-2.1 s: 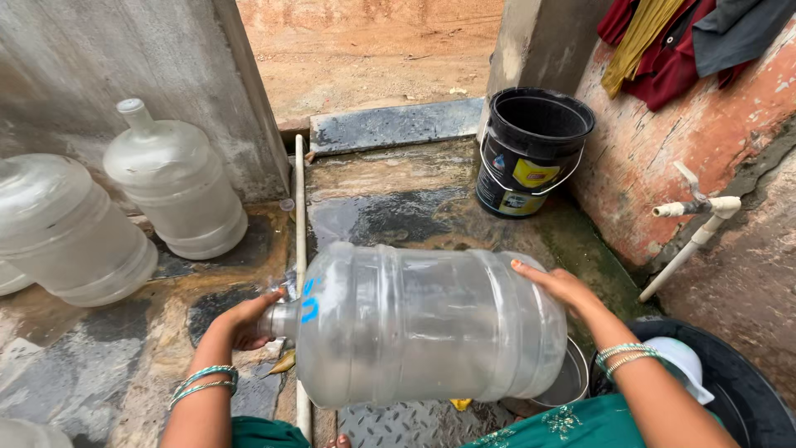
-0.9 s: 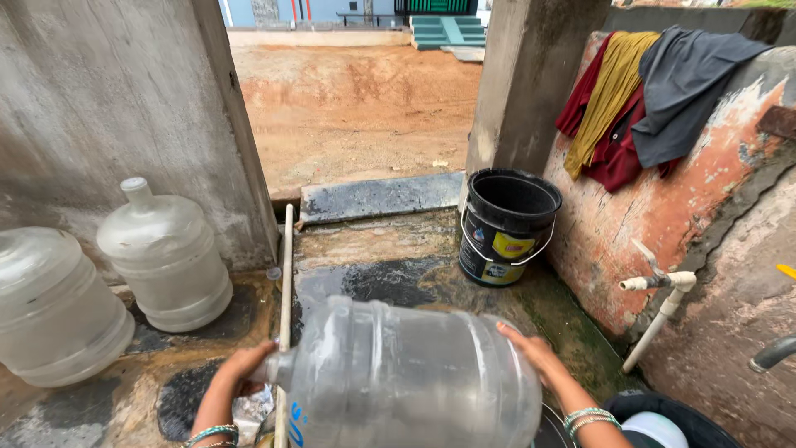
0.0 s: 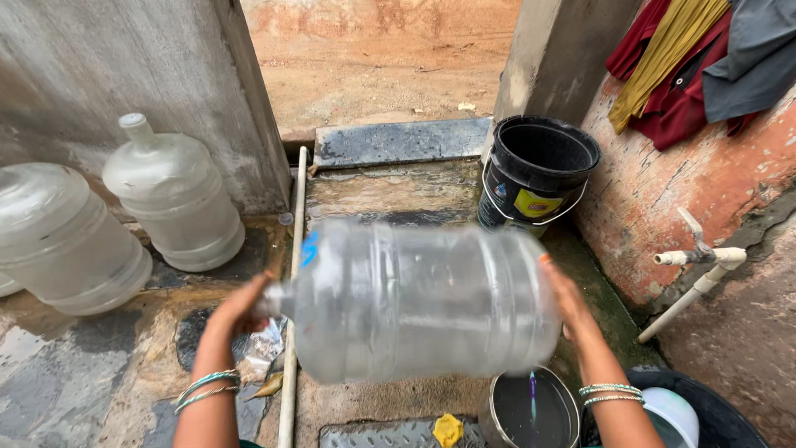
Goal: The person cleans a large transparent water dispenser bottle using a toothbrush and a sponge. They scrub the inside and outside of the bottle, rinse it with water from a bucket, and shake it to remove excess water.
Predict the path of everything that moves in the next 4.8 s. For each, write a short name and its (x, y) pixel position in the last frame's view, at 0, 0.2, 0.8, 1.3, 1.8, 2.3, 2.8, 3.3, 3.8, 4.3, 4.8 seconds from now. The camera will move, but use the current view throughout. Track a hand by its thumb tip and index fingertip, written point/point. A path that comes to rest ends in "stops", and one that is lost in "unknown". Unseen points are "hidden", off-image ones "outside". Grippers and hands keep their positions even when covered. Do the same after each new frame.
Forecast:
large clear water bottle with blue US lettering: (419, 302) (425, 335) (449, 233) (422, 326) (440, 247) (377, 296) (343, 335) (344, 326) (333, 328) (318, 340) (336, 331)
left hand: (269, 273)/(273, 299) (293, 300)/(292, 326) (241, 249)/(242, 249) (287, 285)/(288, 316) (198, 256)/(191, 240) (269, 227)/(253, 223) (378, 279)/(373, 249) (282, 247)/(271, 226) (240, 251)/(231, 232) (232, 252)/(224, 233) (218, 242)/(211, 225)
right hand: (549, 268)/(541, 268) (519, 287)/(524, 302) (623, 256)/(605, 235) (521, 285)/(532, 306) (613, 267)/(578, 234) (509, 307)/(474, 332) (411, 310)/(419, 272) (344, 280)/(365, 240) (311, 251)/(325, 243) (314, 251)/(326, 247) (322, 279)/(341, 248)

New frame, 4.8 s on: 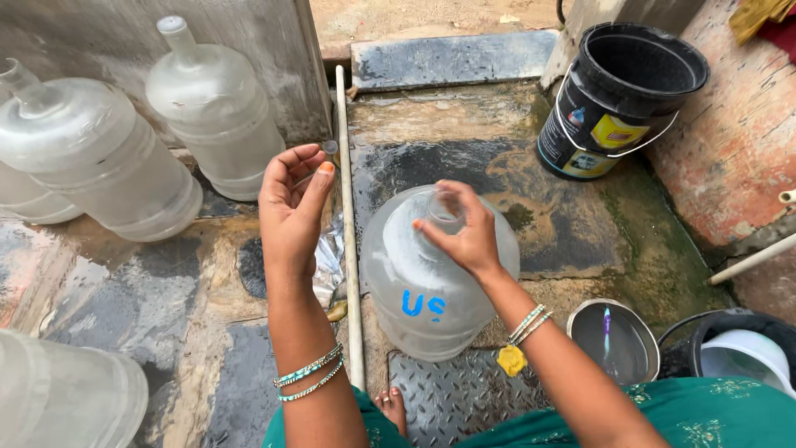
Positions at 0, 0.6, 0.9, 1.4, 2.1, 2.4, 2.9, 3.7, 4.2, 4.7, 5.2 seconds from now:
large clear water bottle with blue US lettering: (437, 274) (442, 97) (464, 181) (489, 221) (485, 268) (489, 202) (512, 210) (573, 153) (486, 286) (604, 105) (489, 274)
left hand: (325, 168)/(314, 148) (195, 198)/(191, 193) (286, 204)/(264, 165) (375, 209)/(344, 186) (397, 211)/(354, 220) (337, 164)/(333, 166) (403, 186)/(352, 159) (422, 255)/(328, 142) (396, 226)/(361, 242) (457, 194)/(394, 114) (410, 216)/(367, 226)
right hand: (421, 217)/(442, 183) (720, 15)/(708, 19) (683, 191)/(658, 191) (663, 228)/(641, 235) (643, 266)/(627, 299) (678, 228)/(648, 252) (716, 214)/(676, 230) outside/(757, 191) (635, 258)/(619, 285) outside/(766, 160) (644, 246)/(627, 267)

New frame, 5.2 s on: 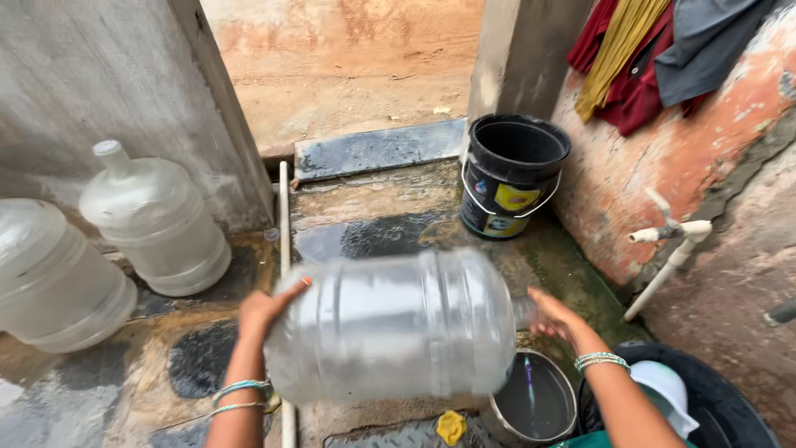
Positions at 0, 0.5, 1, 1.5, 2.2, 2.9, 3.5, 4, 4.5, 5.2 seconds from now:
large clear water bottle with blue US lettering: (396, 326) (388, 212) (402, 321) (397, 209) (399, 228) (399, 345) (401, 220) (398, 312) (411, 222) (411, 223)
left hand: (310, 280)/(278, 293) (243, 256)/(198, 205) (316, 282)/(278, 283) (221, 298)/(190, 224) (201, 246)/(225, 244) (312, 288)/(275, 301) (228, 329)/(186, 252) (292, 277)/(269, 284) (257, 287)/(219, 229) (182, 269)/(217, 253)
right hand: (531, 287)/(524, 307) (602, 225)/(578, 217) (541, 272)/(532, 303) (601, 223)/(571, 222) (606, 241)/(595, 238) (530, 302)/(529, 341) (598, 237)/(568, 237) (551, 285)/(545, 310) (604, 245)/(586, 244) (649, 246)/(622, 238)

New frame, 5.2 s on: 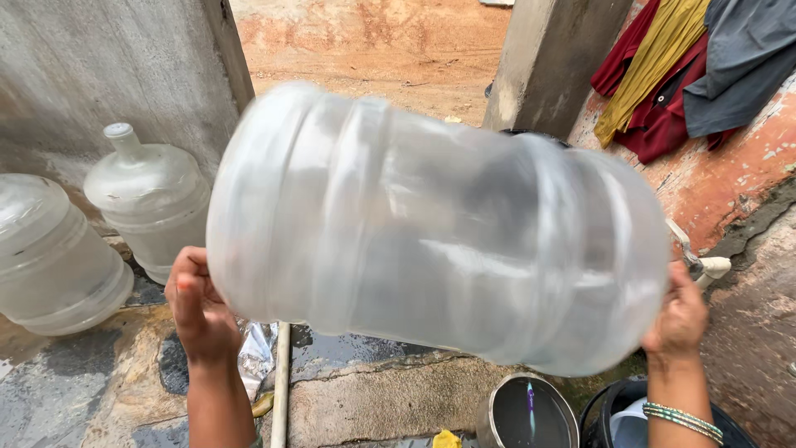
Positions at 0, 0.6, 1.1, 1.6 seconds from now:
large clear water bottle with blue US lettering: (438, 233) (421, 367) (439, 232) (389, 345)
left hand: (196, 273)/(231, 256) (332, 302)/(291, 316) (238, 313)/(224, 254) (306, 292)/(269, 310)
right hand: (683, 269)/(654, 258) (564, 333)/(561, 364) (678, 270)/(647, 253) (553, 347)/(544, 377)

